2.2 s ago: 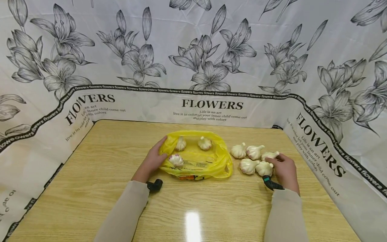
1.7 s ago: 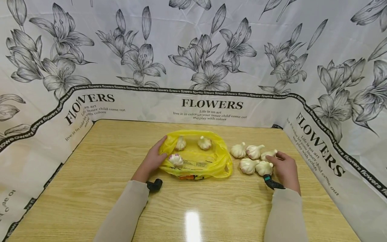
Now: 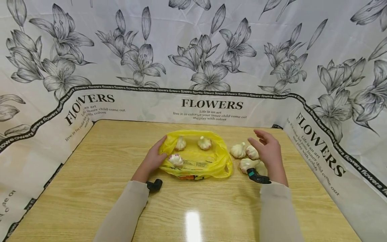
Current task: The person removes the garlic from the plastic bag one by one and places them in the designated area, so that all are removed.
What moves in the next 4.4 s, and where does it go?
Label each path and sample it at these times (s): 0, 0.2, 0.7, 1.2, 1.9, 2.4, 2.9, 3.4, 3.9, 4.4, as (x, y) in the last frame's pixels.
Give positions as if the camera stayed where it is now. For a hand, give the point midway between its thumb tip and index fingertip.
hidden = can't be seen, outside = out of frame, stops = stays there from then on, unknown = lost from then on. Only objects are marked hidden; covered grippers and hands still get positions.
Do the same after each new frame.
right hand: (258, 133) (254, 133) (242, 134) (233, 137) (216, 144) (204, 148) (198, 150) (193, 150) (186, 152) (180, 154)

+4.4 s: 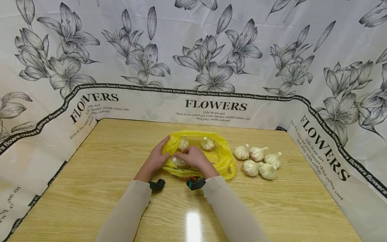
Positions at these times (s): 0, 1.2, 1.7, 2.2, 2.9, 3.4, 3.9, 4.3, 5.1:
purple-tinged garlic bulb: (178, 161) (182, 160) (181, 163) (181, 166) (189, 159) (197, 158) (204, 157) (211, 155) (233, 152)
right hand: (184, 155) (186, 161) (187, 162) (186, 165) (195, 159) (203, 157) (210, 156) (217, 155) (239, 151)

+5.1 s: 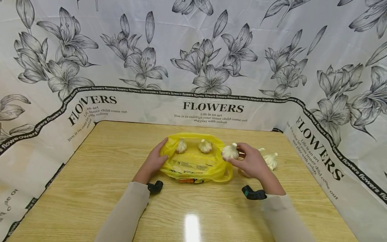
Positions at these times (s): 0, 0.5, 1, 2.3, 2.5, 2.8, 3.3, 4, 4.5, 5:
purple-tinged garlic bulb: (230, 153) (246, 148) (262, 148) (284, 162) (285, 166) (285, 170) (281, 173) stops
right hand: (236, 152) (252, 147) (267, 147) (291, 161) (292, 164) (291, 169) (286, 173) (284, 171) (284, 170) (284, 165)

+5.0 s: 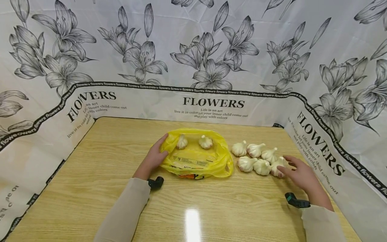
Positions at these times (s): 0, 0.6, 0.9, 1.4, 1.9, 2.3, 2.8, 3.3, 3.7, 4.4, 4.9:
right hand: (285, 160) (286, 152) (281, 147) (263, 143) (243, 143) (232, 144) (222, 145) (217, 142) (214, 142) (211, 140) (210, 140)

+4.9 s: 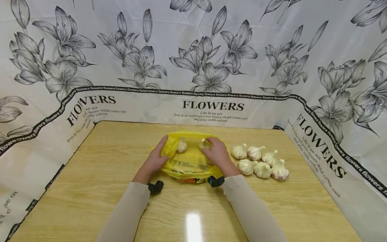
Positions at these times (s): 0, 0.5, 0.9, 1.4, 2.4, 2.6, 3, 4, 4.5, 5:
white garlic bulb: (205, 145) (204, 145) (202, 146) (200, 149) (199, 150) (200, 151) (202, 151) (209, 153) (213, 156) (219, 158)
right hand: (210, 143) (207, 144) (207, 145) (204, 149) (203, 150) (204, 150) (206, 151) (213, 153) (217, 155) (222, 158)

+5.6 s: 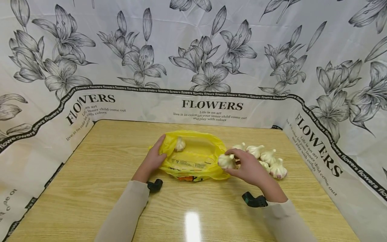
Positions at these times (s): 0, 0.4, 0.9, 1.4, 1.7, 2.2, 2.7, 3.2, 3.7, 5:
white garlic bulb: (227, 161) (233, 164) (240, 169) (244, 173) (245, 175) (246, 177) (246, 178) (246, 178) (243, 180) (243, 180)
right hand: (230, 162) (236, 164) (243, 169) (248, 174) (249, 176) (249, 178) (248, 178) (249, 177) (245, 172) (216, 158)

